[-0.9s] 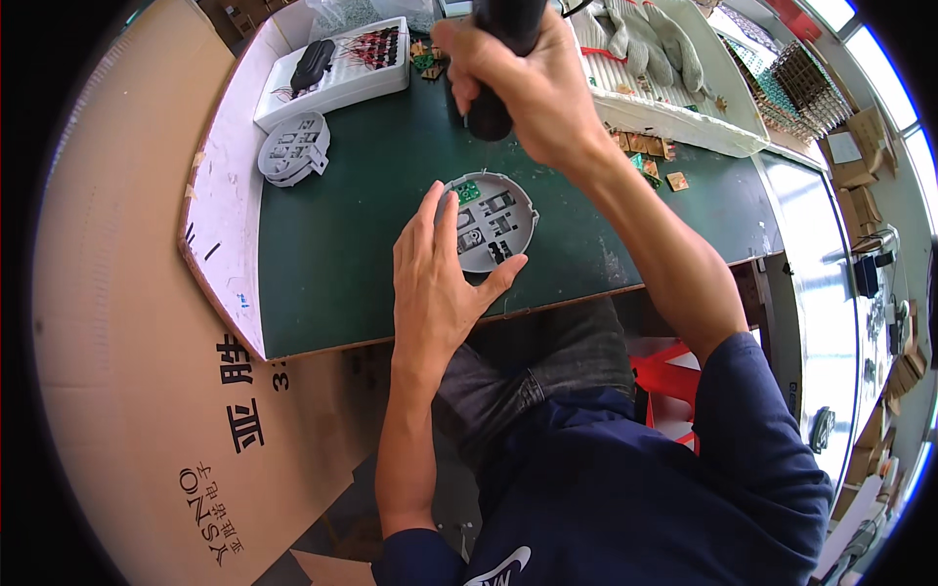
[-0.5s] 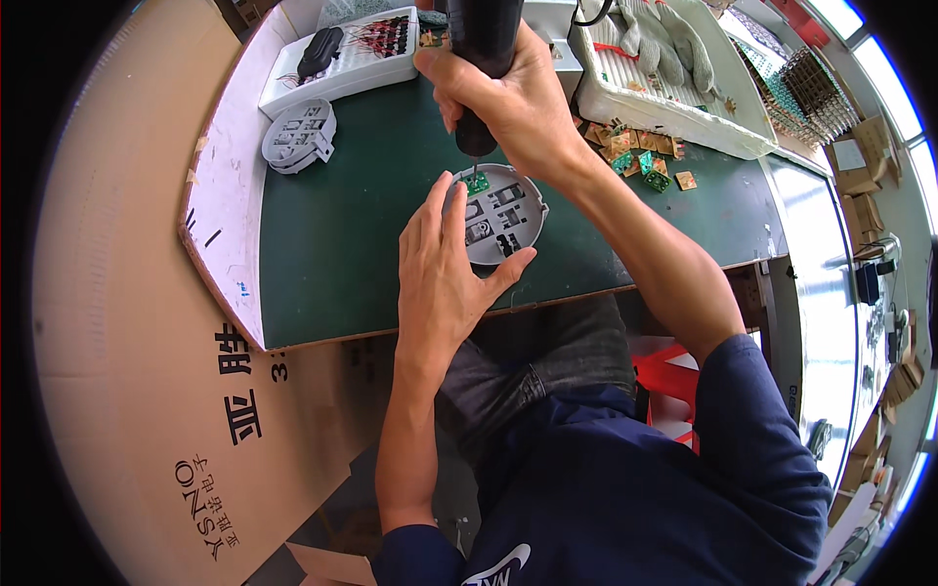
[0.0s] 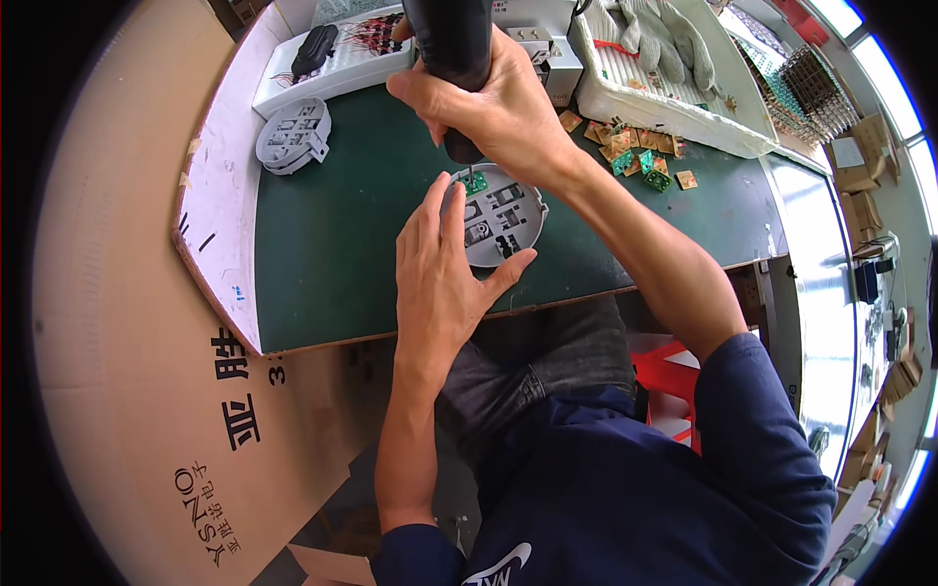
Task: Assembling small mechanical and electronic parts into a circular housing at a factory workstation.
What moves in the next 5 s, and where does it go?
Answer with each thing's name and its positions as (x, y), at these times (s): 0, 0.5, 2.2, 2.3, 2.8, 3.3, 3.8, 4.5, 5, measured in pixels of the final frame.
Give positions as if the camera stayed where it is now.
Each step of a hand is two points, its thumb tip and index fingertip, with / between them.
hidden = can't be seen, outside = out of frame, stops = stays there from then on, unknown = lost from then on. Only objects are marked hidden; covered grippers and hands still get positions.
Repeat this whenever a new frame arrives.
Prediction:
black electric screwdriver: (457, 59) (451, 47) outside stops
round gray housing with green board: (495, 215) (502, 221) (809, 204) (815, 212) (855, 297) stops
round gray plastic housing: (293, 133) (293, 133) (475, 180) (492, 179) (567, 169) (435, 265) (382, 308) (343, 489) outside
small green circuit board: hidden hidden hidden hidden hidden hidden (638, 226) (647, 274) (652, 306)
left hand: (525, 253)/(457, 185) (530, 260)/(457, 189) (507, 208)/(428, 145) (523, 218)/(434, 152) (546, 232)/(508, 124) (337, 264)/(430, 190) (291, 273)/(413, 202) (291, 473)/(356, 402) outside
right hand: (393, 80)/(410, 54) (388, 108)/(401, 87) (821, 205)/(801, 190) (832, 216)/(815, 205) (790, 202)/(792, 174) (681, 181)/(680, 158) (643, 244)/(629, 210) (649, 269)/(637, 239) (667, 313)/(653, 282)

